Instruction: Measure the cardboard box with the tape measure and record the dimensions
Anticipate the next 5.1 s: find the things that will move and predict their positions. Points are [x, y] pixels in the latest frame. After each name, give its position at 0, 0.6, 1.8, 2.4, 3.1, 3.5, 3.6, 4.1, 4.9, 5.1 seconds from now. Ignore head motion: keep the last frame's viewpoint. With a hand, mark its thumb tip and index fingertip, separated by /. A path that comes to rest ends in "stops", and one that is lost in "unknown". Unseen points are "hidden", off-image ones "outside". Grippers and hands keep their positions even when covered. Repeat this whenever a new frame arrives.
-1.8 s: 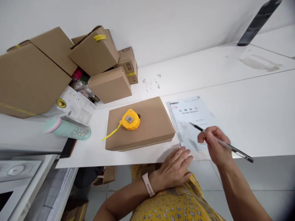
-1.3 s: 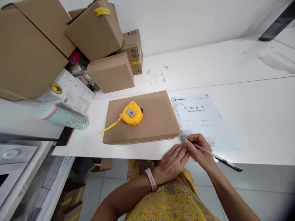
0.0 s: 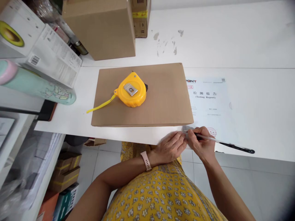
black and clear pen: [219, 142] [218, 141] [220, 142] [221, 141] [219, 141] [219, 141] [219, 141] [219, 140] [216, 137] [215, 136]

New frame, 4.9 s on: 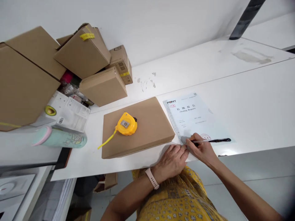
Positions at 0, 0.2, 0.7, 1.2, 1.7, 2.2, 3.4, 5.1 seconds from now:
yellow tape measure: [127, 125] [127, 125] [127, 125] [127, 125] [127, 125] [127, 125] [101, 138] [87, 136]
black and clear pen: [208, 142] [207, 141] [208, 141] [208, 141] [207, 141] [197, 141] [175, 209] [175, 209]
left hand: [188, 161]/[189, 148] [188, 162]/[190, 148] [188, 162]/[190, 149] [189, 162]/[191, 149] [188, 161]/[190, 149] [194, 165]/[192, 152] [91, 139]/[102, 129] [76, 130]/[88, 132]
right hand: [185, 139]/[191, 144] [184, 139]/[190, 144] [185, 139]/[191, 144] [185, 139]/[191, 144] [185, 139]/[191, 144] [190, 132]/[184, 126] [172, 104]/[178, 119] [153, 114]/[160, 122]

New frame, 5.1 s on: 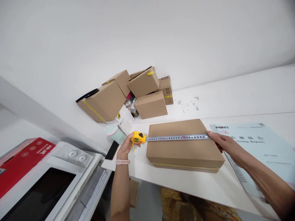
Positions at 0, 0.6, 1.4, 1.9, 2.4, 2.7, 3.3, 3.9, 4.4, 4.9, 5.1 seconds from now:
yellow tape measure: [139, 138] [139, 138] [135, 139] [170, 193] [208, 205] [213, 210] [204, 212] [147, 190] [139, 157] [142, 140] [139, 136]
flat cardboard box with yellow tape: [183, 145] [181, 143] [175, 149] [175, 149] [175, 149] [175, 149] [175, 149] [175, 149] [181, 138] [184, 135] [180, 130]
left hand: [135, 131]/[139, 135] [135, 133]/[140, 134] [131, 136]/[136, 136] [169, 214]/[174, 173] outside/[204, 191] outside/[208, 189] outside/[201, 187] [147, 203]/[140, 170] [138, 161]/[135, 148] [142, 137]/[142, 133] [140, 132]/[138, 130]
right hand: [206, 133]/[211, 144] [202, 127]/[198, 121] [199, 129]/[198, 132] [190, 112]/[193, 117] [168, 125]/[174, 129] [168, 125]/[174, 129] [168, 125]/[175, 129] [189, 115]/[183, 117] [204, 139]/[199, 128] [191, 106]/[197, 121] [181, 99]/[188, 110]

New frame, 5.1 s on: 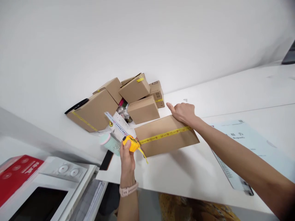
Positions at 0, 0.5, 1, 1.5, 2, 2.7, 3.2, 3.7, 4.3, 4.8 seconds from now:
yellow tape measure: [131, 144] [184, 171] [189, 183] [195, 186] [190, 178] [187, 161] [189, 161] [185, 170] [176, 198] [186, 193]
flat cardboard box with yellow tape: [166, 136] [165, 134] [165, 136] [166, 137] [165, 133] [162, 126] [163, 126] [163, 127] [167, 140] [168, 138]
left hand: [130, 141]/[129, 138] [191, 174]/[183, 161] [193, 185]/[187, 172] [210, 198]/[193, 178] [202, 185]/[189, 168] [193, 159]/[188, 155] [196, 165]/[186, 154] [192, 176]/[183, 159] outside/[176, 178] outside/[175, 166]
right hand: [168, 105]/[176, 114] [167, 106]/[170, 110] [171, 112]/[161, 111] [167, 114]/[161, 116] [166, 112]/[160, 113] [162, 108]/[158, 110] [162, 109]/[159, 110] [164, 108]/[159, 108] [192, 132]/[184, 123] [194, 156]/[185, 150]

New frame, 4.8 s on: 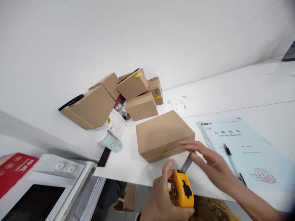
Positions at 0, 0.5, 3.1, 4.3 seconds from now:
yellow tape measure: [183, 189] [124, 148] [148, 149] [148, 149]
black and clear pen: [234, 165] [234, 165] hidden [196, 121]
pale blue testing report: [241, 152] [241, 152] [201, 115] [190, 120]
left hand: [191, 216]/[172, 163] [125, 145]/[122, 143] [212, 143]/[206, 138] [183, 140]/[172, 119]
right hand: [191, 153]/[182, 148] [197, 135]/[195, 127] unknown

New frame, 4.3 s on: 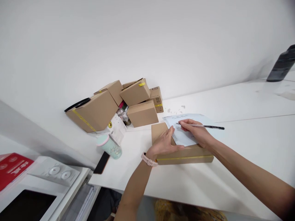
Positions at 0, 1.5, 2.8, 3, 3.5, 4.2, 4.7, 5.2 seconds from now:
black and clear pen: [201, 126] [189, 128] [188, 129] [188, 129] [189, 127] stops
left hand: [185, 147]/[174, 126] [177, 146]/[177, 131] [173, 138]/[178, 133] [173, 138]/[178, 134] [174, 139]/[178, 139] stops
right hand: [180, 121]/[181, 124] [175, 136]/[183, 139] [176, 137]/[182, 139] [176, 137]/[182, 139] [176, 137]/[183, 139] stops

